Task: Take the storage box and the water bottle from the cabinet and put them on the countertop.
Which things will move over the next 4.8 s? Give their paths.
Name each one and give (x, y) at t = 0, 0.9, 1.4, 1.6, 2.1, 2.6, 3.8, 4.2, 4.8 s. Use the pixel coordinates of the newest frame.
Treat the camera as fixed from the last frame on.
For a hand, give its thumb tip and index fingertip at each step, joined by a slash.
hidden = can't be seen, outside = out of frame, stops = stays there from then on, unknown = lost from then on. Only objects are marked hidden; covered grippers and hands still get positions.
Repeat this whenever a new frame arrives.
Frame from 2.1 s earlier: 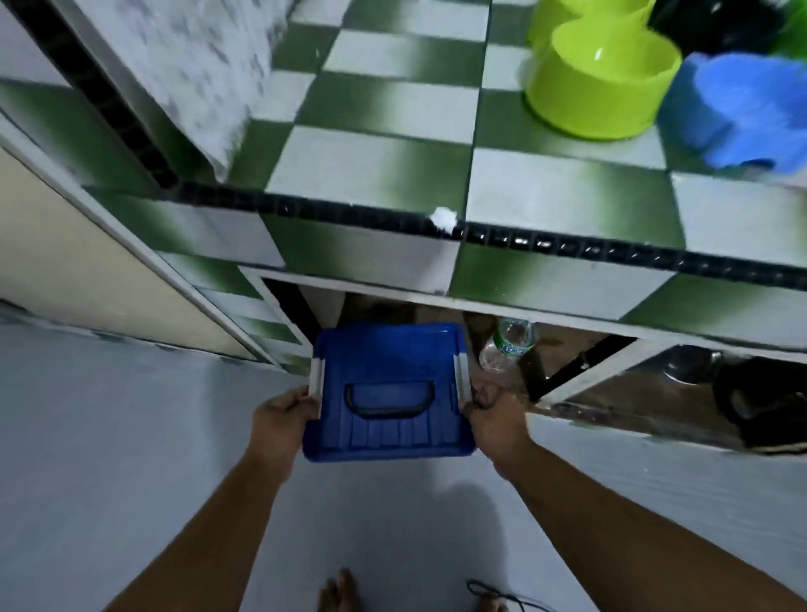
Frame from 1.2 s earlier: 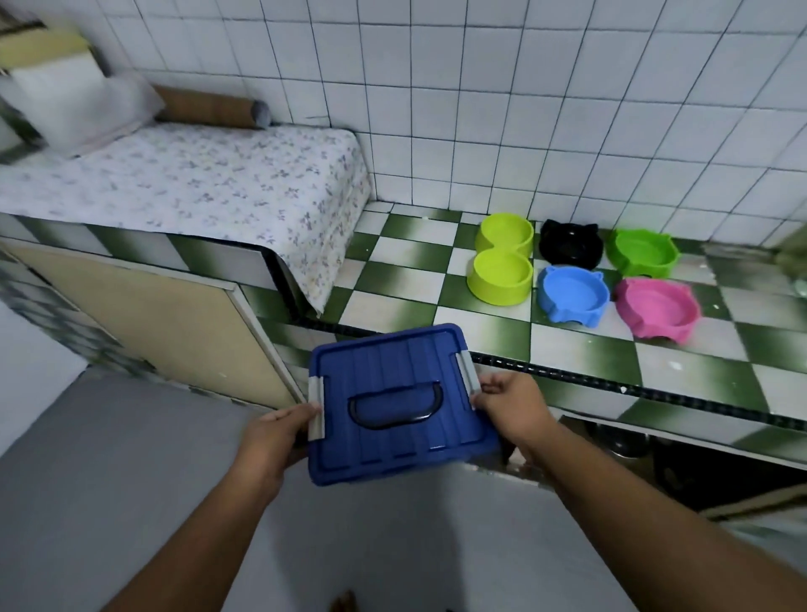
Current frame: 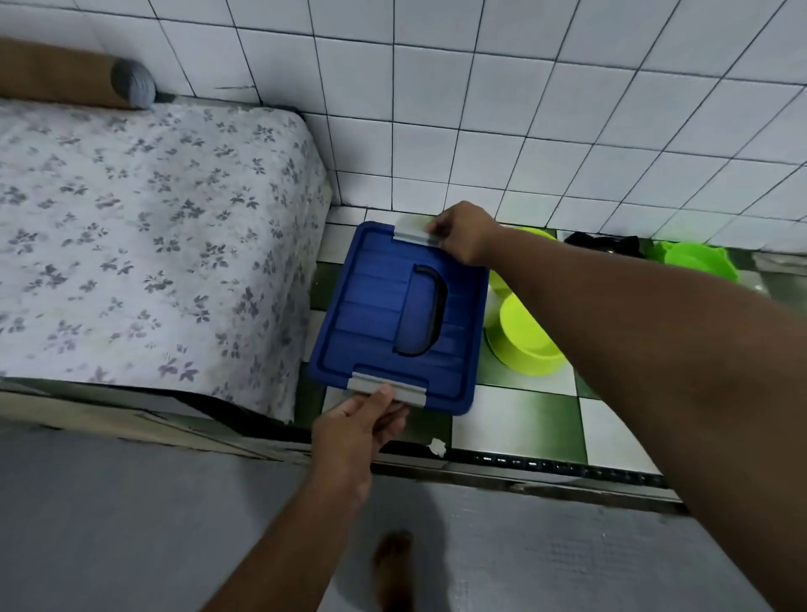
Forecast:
blue plastic storage box: (401, 323) (394, 300) (375, 297) stops
blue box lid with black handle: (401, 317) (397, 290) stops
clear water bottle with green label and white cap: (489, 458) (489, 458) (489, 458) (489, 458) (489, 458) (491, 453) (498, 503) (582, 587) outside
left hand: (390, 390)/(394, 394) (434, 378)/(434, 381) (566, 457)/(544, 437) (579, 525)/(555, 498) (513, 551)/(508, 539) (483, 461)/(476, 456) (493, 524)/(492, 494) outside/(558, 569) outside
right hand: (447, 243)/(431, 237) (436, 230)/(429, 213) (606, 409)/(610, 382) (648, 495)/(643, 479) (537, 564)/(533, 557) (498, 445)/(511, 438) (515, 498)/(514, 486) (626, 583)/(622, 565) outside

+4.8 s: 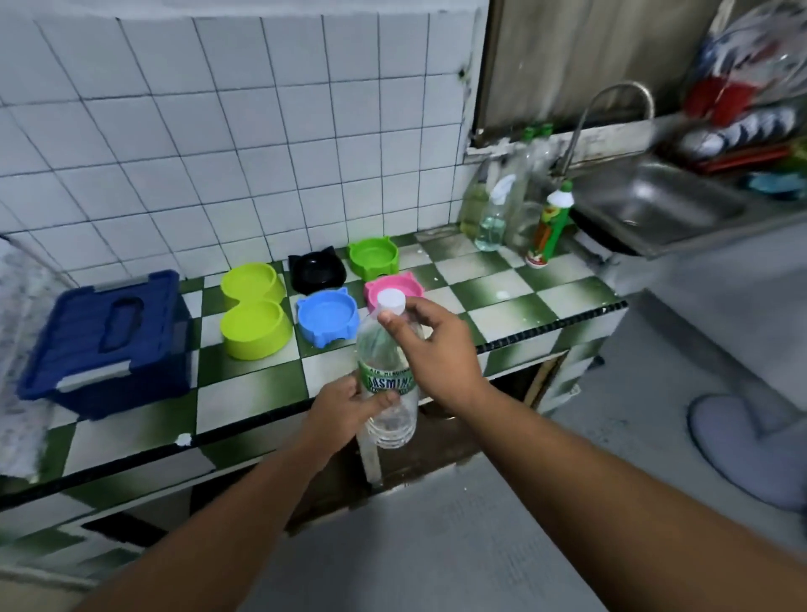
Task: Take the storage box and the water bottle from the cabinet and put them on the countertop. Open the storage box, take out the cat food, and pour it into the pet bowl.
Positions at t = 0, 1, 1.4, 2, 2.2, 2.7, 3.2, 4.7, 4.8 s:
clear water bottle with green label and white cap: (387, 372) (469, 215) (503, 197) (519, 199) (516, 201) (519, 202) (447, 252) stops
left hand: (404, 393)/(392, 382) (477, 233)/(465, 241) (509, 213)/(496, 212) (520, 220)/(510, 217) (513, 235)/(504, 226) (517, 221)/(500, 212) (415, 219)/(401, 214) (121, 336)/(119, 338) (98, 341)/(96, 344)
right hand: (384, 313)/(385, 307) (479, 146)/(484, 164) (513, 145)/(514, 160) (521, 164)/(524, 173) (519, 169)/(522, 174) (528, 171)/(530, 170) (477, 191)/(493, 186) (191, 284)/(198, 277) (174, 280)/(181, 274)

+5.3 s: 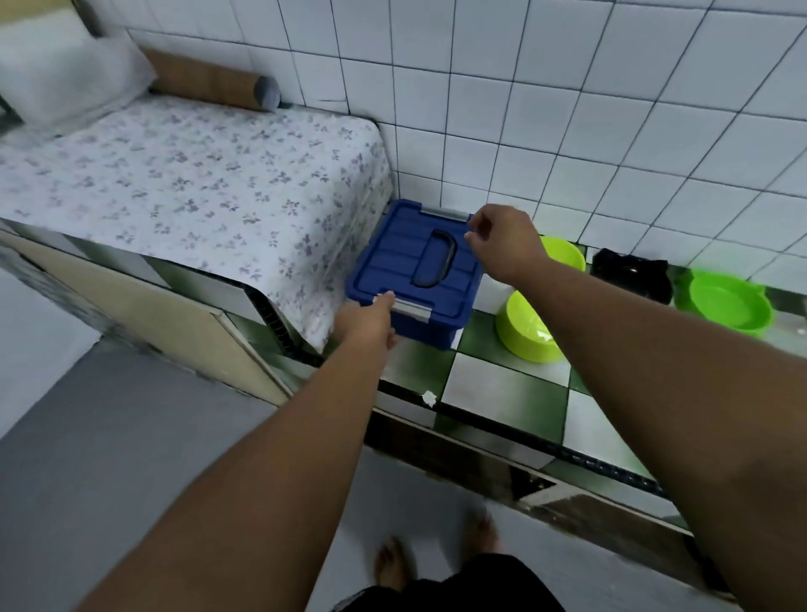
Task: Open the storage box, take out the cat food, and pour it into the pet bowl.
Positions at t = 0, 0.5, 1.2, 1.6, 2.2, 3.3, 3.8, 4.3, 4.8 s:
left hand: (392, 293)/(380, 312) (393, 290)/(382, 304) (394, 286)/(389, 300) (385, 303)/(382, 307) (385, 305)/(381, 303) (383, 302)/(374, 301) (354, 262)/(352, 262) (363, 259)/(357, 266) (358, 248)/(355, 254)
right hand: (470, 233)/(472, 232) (456, 212)/(447, 207) (450, 212)/(442, 206) (462, 212)/(452, 208) (449, 207)/(452, 216) (439, 203)/(457, 219) (491, 219)/(497, 224) (498, 234)/(498, 227) (499, 232)/(500, 227)

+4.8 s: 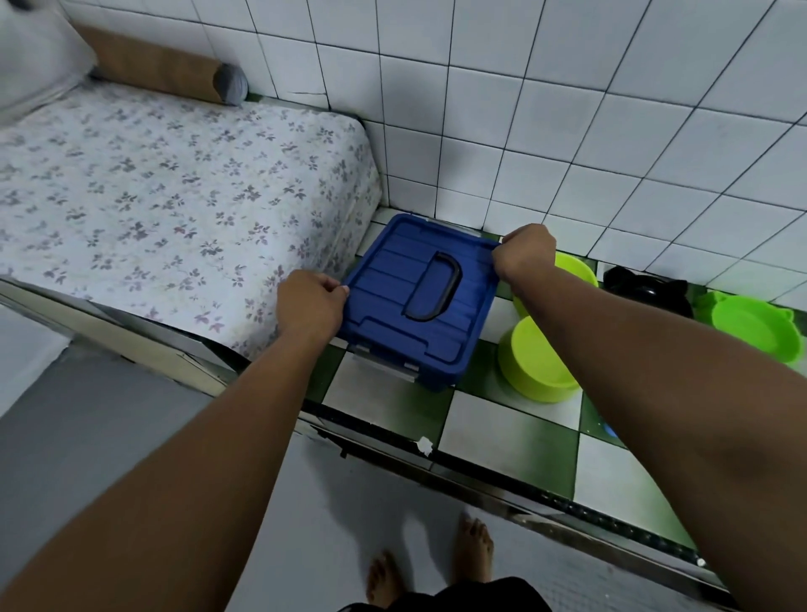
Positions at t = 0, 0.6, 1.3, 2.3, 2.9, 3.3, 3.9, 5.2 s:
blue box lid with black handle: (420, 293) (418, 295) (375, 238) (212, 214) (194, 211) stops
light blue cat food bag: hidden hidden (438, 305) (438, 305) (438, 305) (438, 305) (419, 293) (422, 276)
left hand: (341, 281)/(338, 287) (338, 274)/(338, 279) (278, 228)/(277, 229) (121, 227)/(129, 233) (282, 197)/(270, 172) (408, 264)/(405, 235) (375, 312)/(371, 291) (370, 296)/(367, 283)
right hand: (505, 258)/(505, 250) (493, 259)/(512, 257) (475, 195)/(484, 187) (275, 194)/(283, 176) (325, 183)/(347, 161) (468, 251)/(481, 241) (435, 338)/(432, 307) (455, 260)/(454, 259)

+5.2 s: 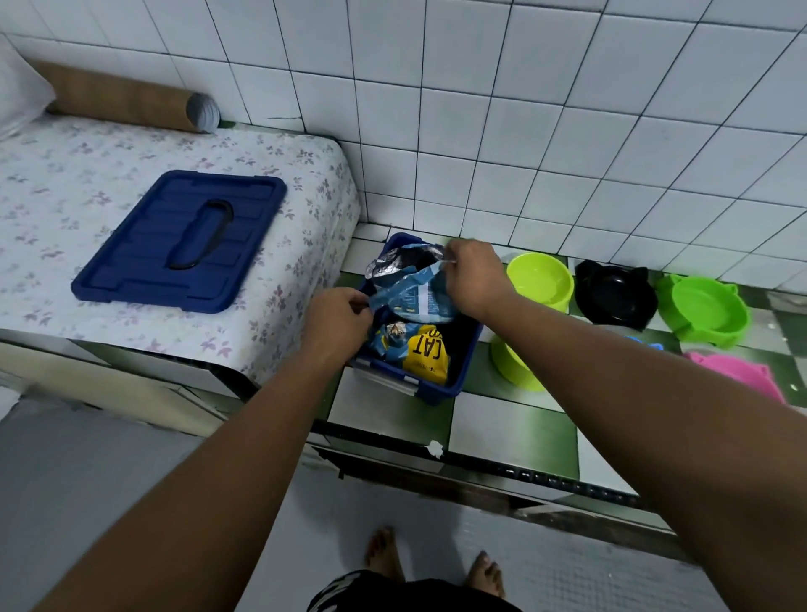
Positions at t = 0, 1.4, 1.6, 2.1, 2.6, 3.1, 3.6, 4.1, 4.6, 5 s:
light blue cat food bag: (410, 285) (639, 221) (673, 236) (697, 271) (684, 287) (680, 288) (668, 286) stops
left hand: (370, 307)/(364, 296) (667, 271)/(654, 244) (732, 282)/(705, 255) (795, 287)/(726, 286) (746, 297)/(727, 302) (730, 293)/(731, 306) (715, 287)/(715, 299) (722, 286)/(721, 303) stops
right hand: (449, 265)/(447, 265) (757, 158)/(757, 163) (806, 172)/(800, 178) (779, 211)/(775, 212) (745, 227)/(741, 230) (727, 226)/(728, 231) (713, 226)/(707, 225) (710, 228)/(707, 226) stops

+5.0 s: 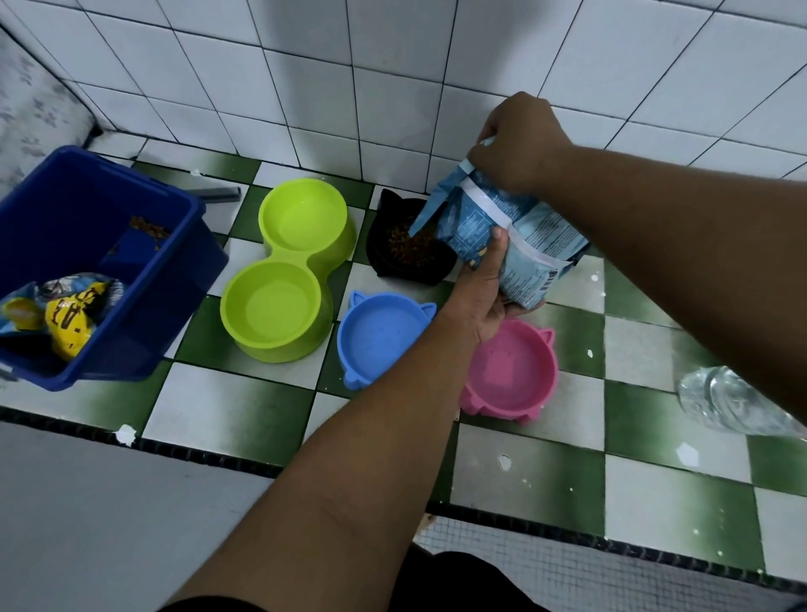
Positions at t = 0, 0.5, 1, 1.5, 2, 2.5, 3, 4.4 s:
light blue cat food bag: (504, 228) (518, 222) (588, 217) (628, 263) (612, 261) (619, 261) (620, 260) (543, 353)
left hand: (503, 234)/(520, 256) (523, 229)/(510, 245) (572, 228)/(548, 233) (620, 263)/(623, 281) (612, 259)/(629, 278) (618, 260)/(629, 276) (617, 256)/(630, 276) (534, 374)/(508, 341)
right hand: (485, 150)/(493, 152) (509, 133)/(508, 141) (597, 115)/(598, 124) (612, 175)/(610, 177) (589, 178)/(585, 182) (592, 178)/(590, 180) (608, 174)/(603, 179) (536, 251)/(543, 258)

